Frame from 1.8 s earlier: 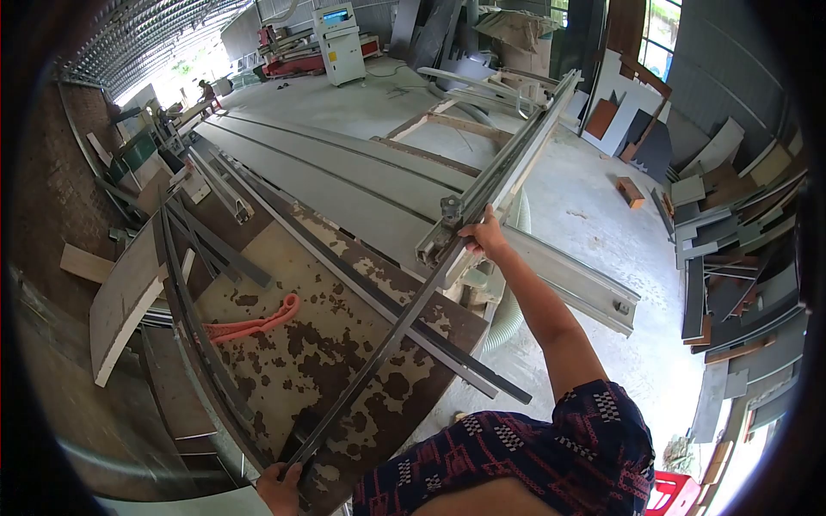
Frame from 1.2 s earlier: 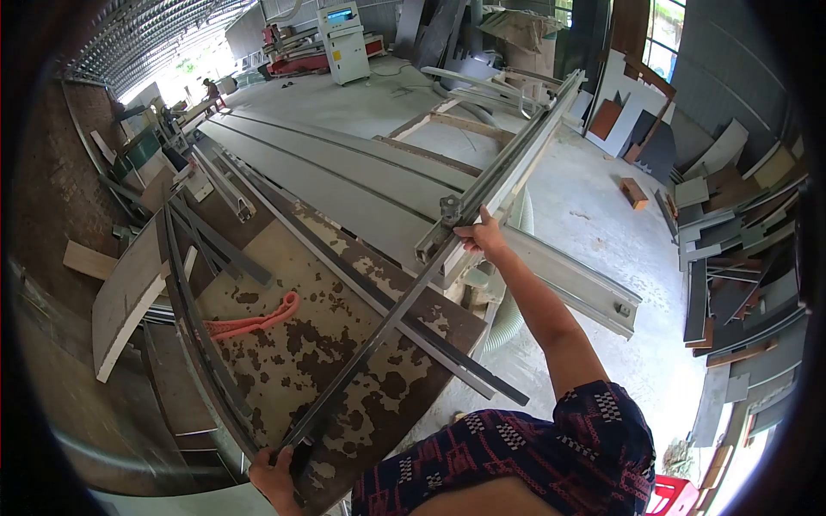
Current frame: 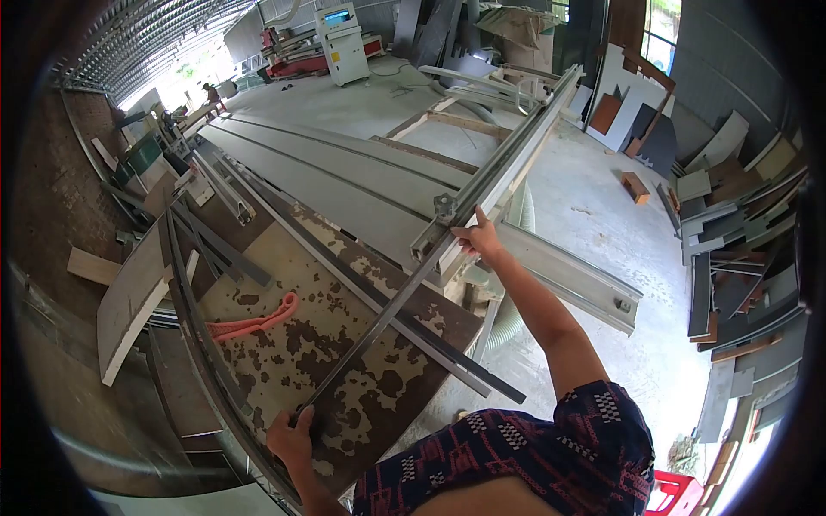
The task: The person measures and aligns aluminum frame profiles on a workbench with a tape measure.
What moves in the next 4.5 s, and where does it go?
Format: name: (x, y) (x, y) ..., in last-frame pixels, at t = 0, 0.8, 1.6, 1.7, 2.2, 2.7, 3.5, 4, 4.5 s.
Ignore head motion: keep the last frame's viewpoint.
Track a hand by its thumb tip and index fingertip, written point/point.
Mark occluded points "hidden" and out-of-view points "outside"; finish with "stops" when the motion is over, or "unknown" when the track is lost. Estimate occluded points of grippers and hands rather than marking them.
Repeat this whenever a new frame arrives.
long dark gray strip: (447, 241) (469, 218) (488, 192) (492, 185) (498, 176) (497, 177) (499, 169) stops
left hand: (310, 411)/(294, 419) (348, 358)/(336, 365) (418, 282)/(407, 280) (424, 273)/(415, 273) (443, 250)/(434, 246) (437, 256)/(424, 254) (446, 247)/(431, 247) (449, 242)/(435, 243) (449, 243)/(434, 241)
right hand: (455, 232)/(480, 209) (455, 233)/(478, 213) (466, 254)/(478, 238) (469, 255)/(478, 239) (458, 294)/(465, 293) (450, 305)/(458, 298) stops

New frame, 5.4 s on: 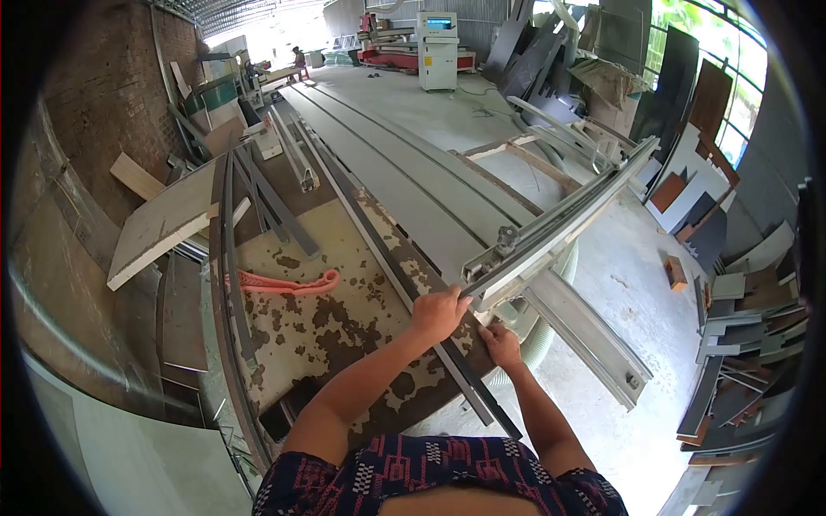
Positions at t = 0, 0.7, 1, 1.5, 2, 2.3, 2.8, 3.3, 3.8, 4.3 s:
long dark gray strip: (549, 236) (518, 260) (495, 278) (463, 299) (425, 320) (416, 327) (445, 309) (415, 328) (396, 344) (410, 340)
left hand: (470, 299)/(453, 298) (406, 339)/(389, 342) (372, 361)/(356, 361) (331, 384)/(314, 381) (394, 339)/(387, 303) (460, 303)/(457, 270) (453, 313)/(456, 294) (396, 351)/(401, 329) (335, 392)/(337, 371) (294, 415)/(297, 395)
right hand: (481, 329)/(488, 331) (495, 312)/(496, 313) (519, 263)/(535, 262) (493, 270)/(522, 257) (442, 305)/(480, 286) (409, 325)/(443, 303) (403, 349)/(427, 322) (503, 291)/(519, 282) (497, 280)/(522, 273) (487, 283)/(518, 274)

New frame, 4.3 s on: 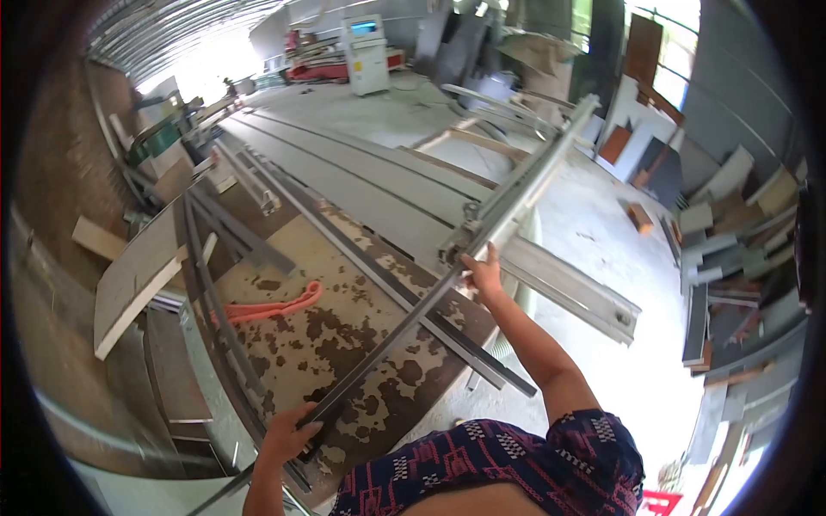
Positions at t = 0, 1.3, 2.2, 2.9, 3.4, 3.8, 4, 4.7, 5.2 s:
long dark gray strip: (407, 325) (379, 338) (367, 363) (270, 367) (201, 353) (173, 334) (175, 329) (191, 325) (202, 347)
left hand: (317, 427)/(314, 408) (267, 474)/(255, 455) (310, 451)/(299, 425) (265, 440)/(260, 439) (217, 395)/(222, 406) (189, 352)/(195, 361) (189, 342)/(195, 351) (206, 335)/(203, 340) (220, 390)/(214, 384)
right hand: (463, 258)/(490, 244) (443, 272)/(472, 252) (423, 302)/(439, 288) (342, 300)/(344, 284) (375, 363)/(373, 356) (405, 382)/(406, 375) (414, 388)/(416, 379) (415, 405)/(418, 384) (415, 395)/(415, 385)

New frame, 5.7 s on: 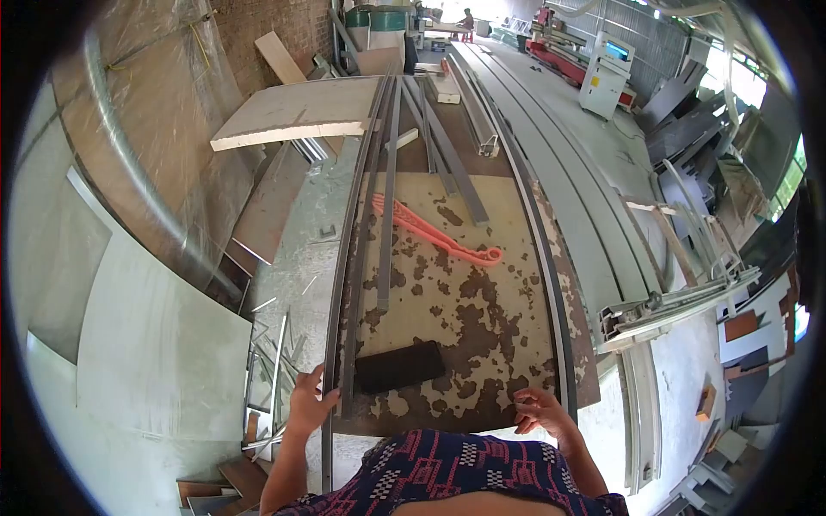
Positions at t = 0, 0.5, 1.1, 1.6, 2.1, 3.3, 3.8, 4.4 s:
long dark gray strip: (342, 258) (345, 251) (364, 228) (381, 213) stops
long gray strip: (545, 245) (545, 245) (545, 245) (545, 245) (557, 291) (556, 263) (560, 268) (590, 241)
left hand: (335, 394)/(321, 367) (330, 352)/(320, 331) (343, 292)/(338, 281) (343, 287)/(339, 276) (344, 291)/(335, 280) (547, 305)/(541, 303) (587, 305)/(582, 307) (628, 260)/(619, 259)
right hand: (519, 407)/(515, 398) (520, 407)/(519, 391) (523, 411)/(522, 393) (637, 420)/(632, 424) (573, 427)/(573, 424) (572, 429)/(570, 424) (574, 457)/(572, 453) (578, 428)/(582, 415)

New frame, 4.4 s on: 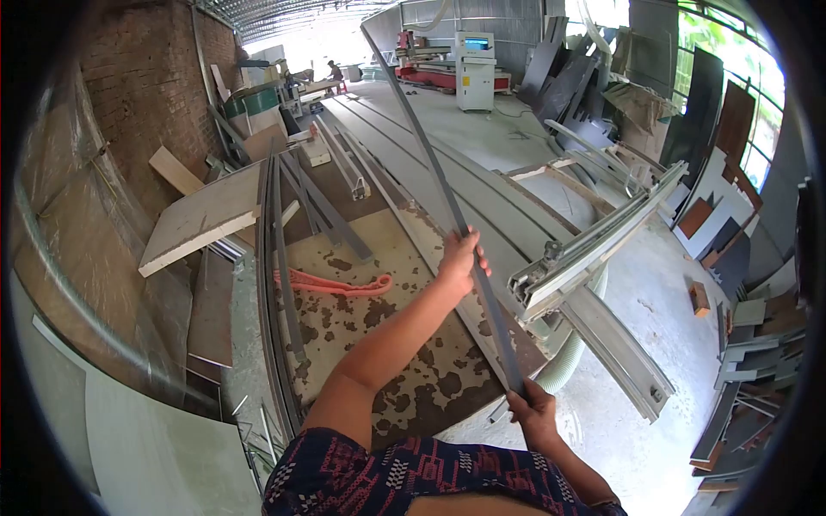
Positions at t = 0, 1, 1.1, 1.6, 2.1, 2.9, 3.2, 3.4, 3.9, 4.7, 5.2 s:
long gray strip: (462, 230) (367, 232) (386, 250) (456, 310) (474, 301) (476, 340) (482, 354) (477, 362) (454, 343) (456, 335) (474, 321)
left hand: (478, 230)/(471, 233) (310, 334)/(312, 333) (316, 351)/(320, 345) (342, 396)/(344, 384) (326, 383)/(315, 339) (375, 397)/(369, 383) (350, 415)/(345, 402) (336, 424)/(332, 410) (294, 422)/(289, 407) (295, 415)/(287, 407) (318, 400)/(308, 392)
right hand: (508, 396)/(510, 383) (503, 160)/(497, 174) (510, 161)/(502, 177) (574, 219)/(562, 232) (544, 249)/(530, 258) (515, 337)/(497, 346) (551, 317)/(537, 321) (537, 325)/(530, 332) (485, 324)/(483, 331) (475, 321)/(474, 329) (487, 329)/(491, 328)

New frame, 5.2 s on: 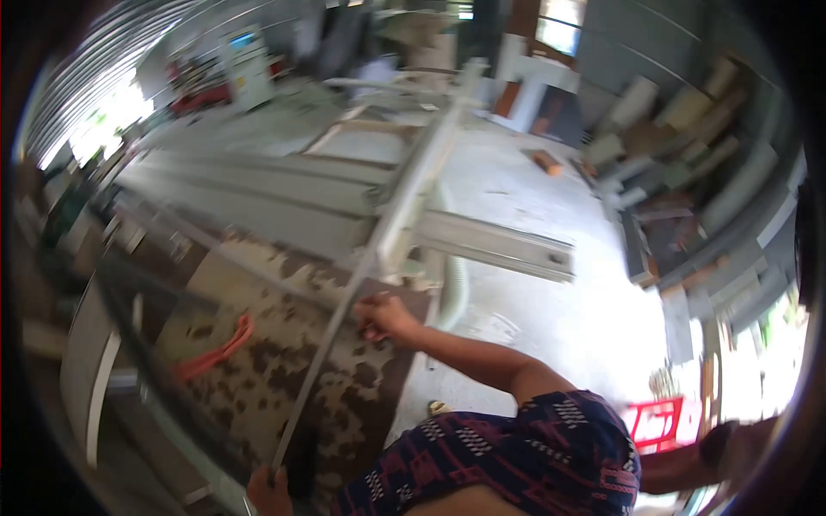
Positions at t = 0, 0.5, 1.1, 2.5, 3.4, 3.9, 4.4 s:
long gray strip: (343, 306) (346, 303) (348, 299) (358, 283) (349, 307) (309, 410) (303, 427)

